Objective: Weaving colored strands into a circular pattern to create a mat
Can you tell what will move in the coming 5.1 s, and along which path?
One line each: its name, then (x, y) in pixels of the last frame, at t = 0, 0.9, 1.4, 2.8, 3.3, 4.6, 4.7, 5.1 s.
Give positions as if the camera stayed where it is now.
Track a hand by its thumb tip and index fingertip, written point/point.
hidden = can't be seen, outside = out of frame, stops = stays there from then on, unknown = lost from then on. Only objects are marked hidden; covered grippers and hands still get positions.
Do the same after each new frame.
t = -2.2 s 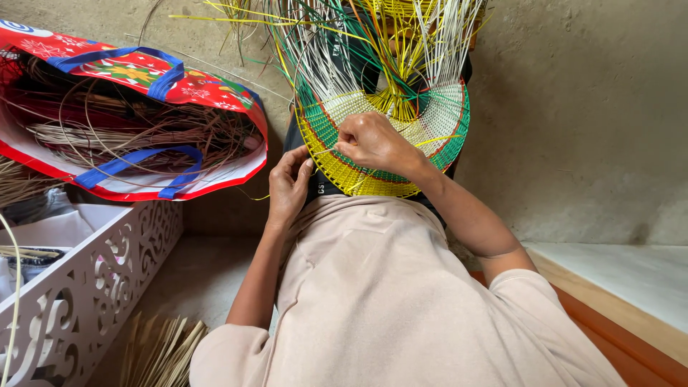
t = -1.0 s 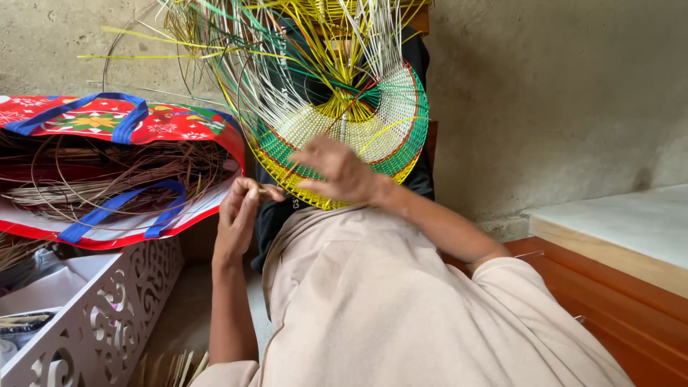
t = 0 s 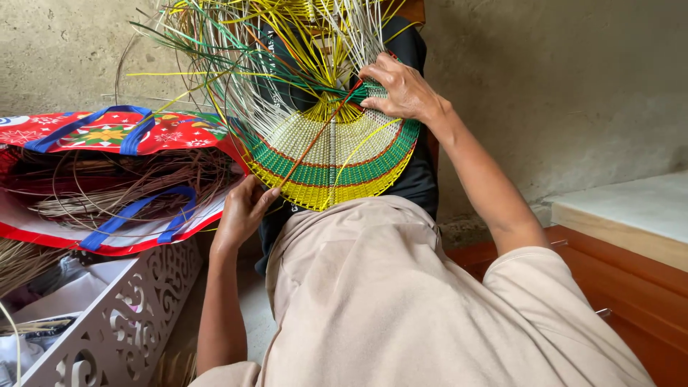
round yellow, green and white woven mat: (333, 138) (360, 100) (364, 100) (359, 95) stops
left hand: (277, 192)/(268, 194) (302, 164)/(298, 170) (301, 166)/(298, 173) (320, 146)/(314, 149) stops
right hand: (367, 105)/(364, 77) (312, 168)/(306, 157) (303, 172)/(304, 165) (328, 145)/(326, 142) (324, 156)/(326, 149) (326, 138)/(329, 143) (316, 147)/(321, 150) (340, 176)/(332, 168)

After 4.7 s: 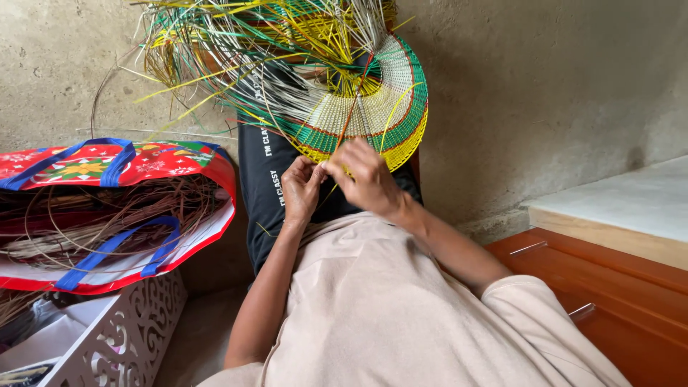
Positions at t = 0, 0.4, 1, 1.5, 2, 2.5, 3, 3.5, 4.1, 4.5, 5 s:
round yellow, green and white woven mat: (360, 112) (358, 112) (372, 97) (372, 98) (376, 96) (378, 95) (373, 96) (372, 99) (371, 100) (368, 100) (370, 107)
left hand: (327, 163)/(323, 166) (328, 160)/(322, 164) (351, 150)/(344, 154) (351, 150)/(344, 154) (351, 151)/(344, 154) (354, 149)/(346, 153) (356, 150)/(346, 153) (359, 152)/(350, 155) (354, 149)/(347, 149) (353, 154)/(347, 154) (332, 157)/(329, 163)
right hand: (326, 164)/(330, 166) (348, 189)/(340, 183) (359, 159)/(360, 165) (358, 163)/(361, 172) (364, 174)/(363, 173) (366, 162)/(363, 160) (363, 163)/(366, 158) (359, 163)/(359, 149) (355, 156)/(358, 158) (359, 125)/(361, 131) (337, 163)/(341, 161)

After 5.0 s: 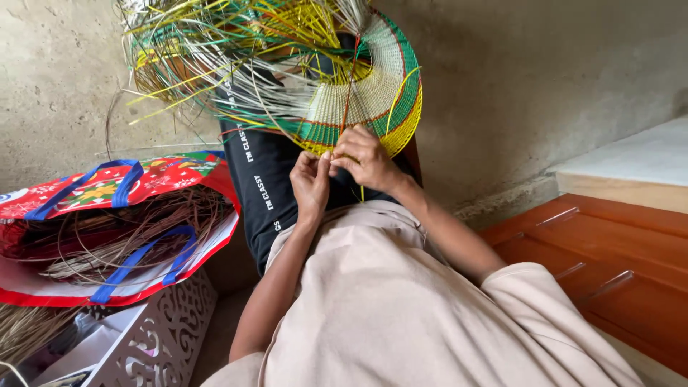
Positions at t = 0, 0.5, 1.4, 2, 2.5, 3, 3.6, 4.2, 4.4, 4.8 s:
round yellow, green and white woven mat: (357, 99) (330, 131) (279, 166) (311, 149) (309, 151) (309, 153) (312, 152) (311, 148) (307, 156) (299, 148)
left hand: (327, 154)/(325, 160) (281, 179)/(279, 173) (71, 134)/(63, 125) (70, 145)/(55, 150) (334, 93)/(331, 93) (322, 85)/(322, 78) (332, 107)/(334, 106) (331, 105)/(334, 102) (329, 109)/(330, 107) (327, 112)/(327, 112)
right hand: (328, 162)/(334, 159) (370, 102)/(371, 107) (354, 59)/(345, 49) (387, 98)/(383, 88) (377, 100)/(375, 87) (373, 90)/(368, 74) (383, 85)/(380, 72) (340, 75)/(362, 63) (337, 94)/(348, 83) (376, 11)/outside

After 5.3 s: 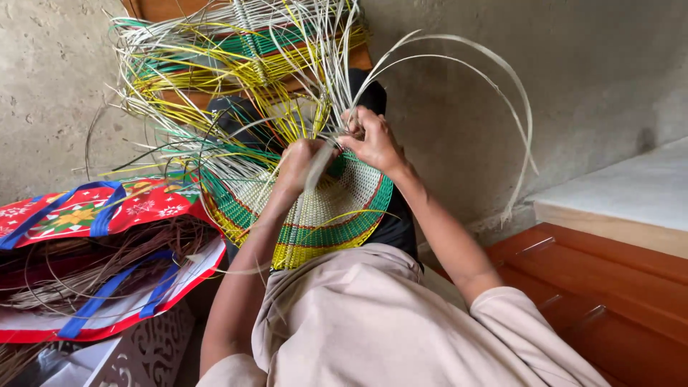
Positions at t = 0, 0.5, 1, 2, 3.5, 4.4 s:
left hand: (334, 157)/(333, 160) (294, 131)/(290, 134) (301, 117)/(301, 120) (336, 138)/(334, 146) (346, 140)/(332, 152) (334, 147)/(335, 145)
right hand: (334, 144)/(344, 123) (345, 126)/(352, 92) (342, 129)/(355, 88) (329, 167)/(334, 152) (341, 136)/(352, 138) (346, 126)/(352, 129)

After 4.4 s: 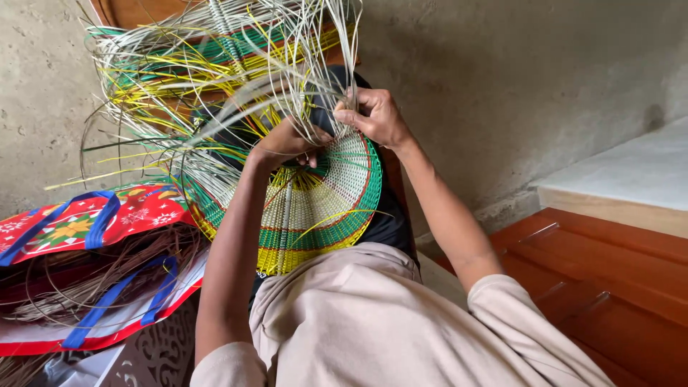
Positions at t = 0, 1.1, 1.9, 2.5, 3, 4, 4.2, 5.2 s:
left hand: (325, 142)/(326, 140) (330, 145)/(325, 148) (336, 142)/(331, 145) (332, 142)/(331, 146) (340, 136)/(335, 133) (334, 134)/(327, 125) (336, 137)/(318, 124) (331, 132)/(329, 124)
right hand: (335, 120)/(341, 123) (331, 127)/(339, 131) (333, 129)/(342, 129) (338, 131)/(347, 132) (345, 130)/(351, 130) (343, 136)/(344, 136) (353, 126)/(356, 128) (338, 143)/(342, 140)

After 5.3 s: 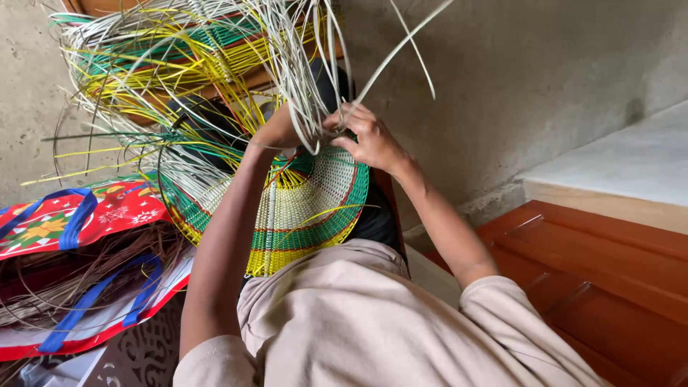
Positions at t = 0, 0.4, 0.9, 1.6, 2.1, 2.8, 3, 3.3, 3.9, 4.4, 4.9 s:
left hand: (329, 131)/(327, 123) (324, 127)/(320, 122) (325, 127)/(319, 120) (332, 122)/(326, 119) (318, 126)/(315, 118) (323, 124)/(316, 118) (323, 123)/(320, 116) (324, 122)/(321, 117) (324, 121)/(318, 113) (324, 122)/(323, 120) (315, 122)/(308, 115)
right hand: (328, 143)/(329, 128) (320, 107)/(321, 101) (323, 120)/(325, 115) (319, 135)/(326, 130) (315, 118)/(320, 115) (317, 120)/(320, 110) (323, 111)/(327, 111) (322, 113)/(325, 109) (321, 115)/(323, 112) (320, 136)/(320, 125) (320, 116)/(320, 112)

